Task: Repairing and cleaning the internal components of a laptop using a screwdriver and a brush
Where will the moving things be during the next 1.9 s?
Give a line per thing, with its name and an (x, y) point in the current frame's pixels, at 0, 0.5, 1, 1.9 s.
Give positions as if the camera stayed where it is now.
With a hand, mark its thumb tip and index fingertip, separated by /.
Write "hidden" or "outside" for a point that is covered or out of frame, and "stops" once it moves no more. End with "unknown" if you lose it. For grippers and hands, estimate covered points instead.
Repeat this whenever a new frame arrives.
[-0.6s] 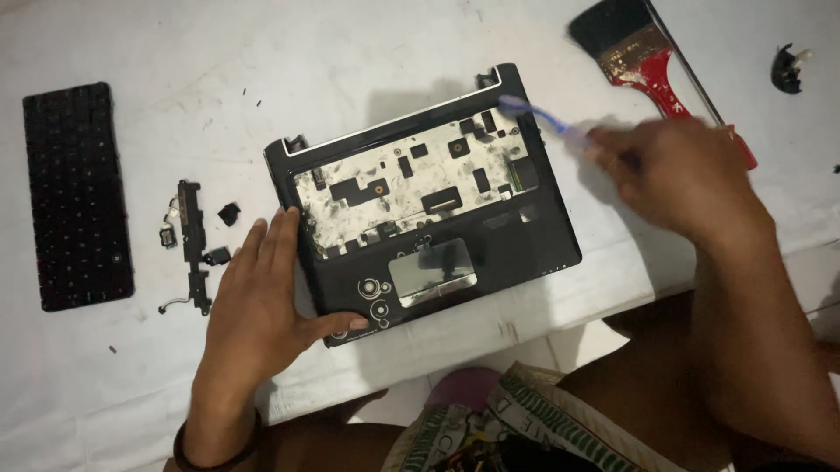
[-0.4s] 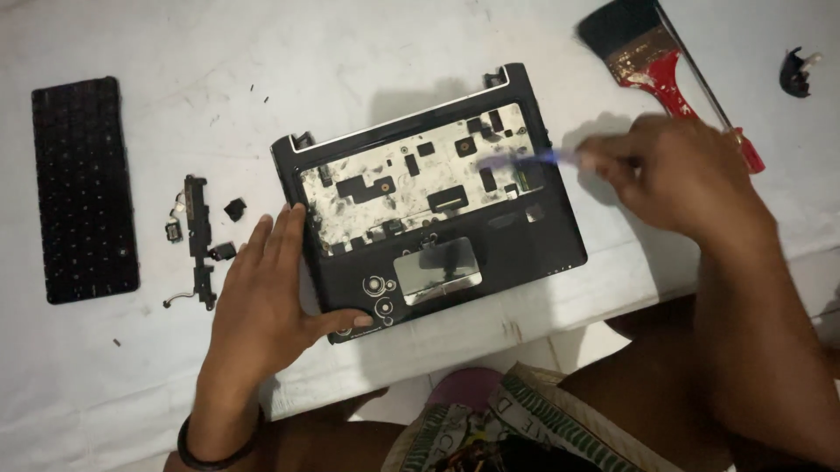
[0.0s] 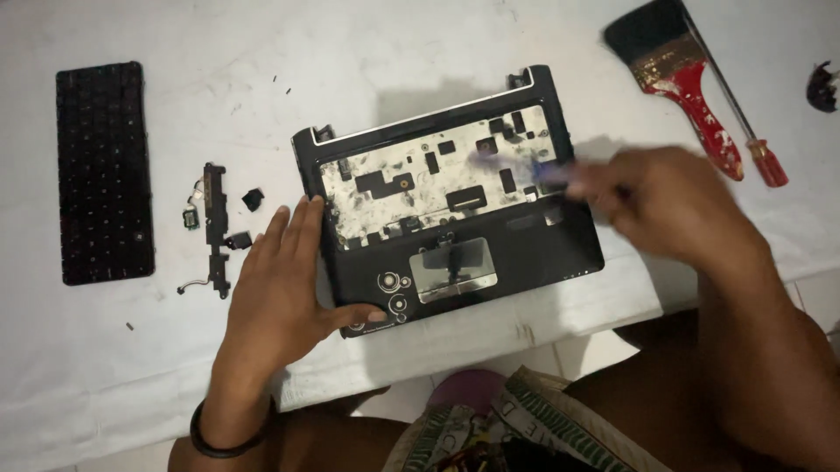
blue and purple toothbrush: (539, 170) (513, 156) (469, 195) (451, 182)
right hand: (587, 187)/(570, 164) (544, 178)/(539, 150) (510, 207)/(492, 181) (483, 217)/(461, 177)

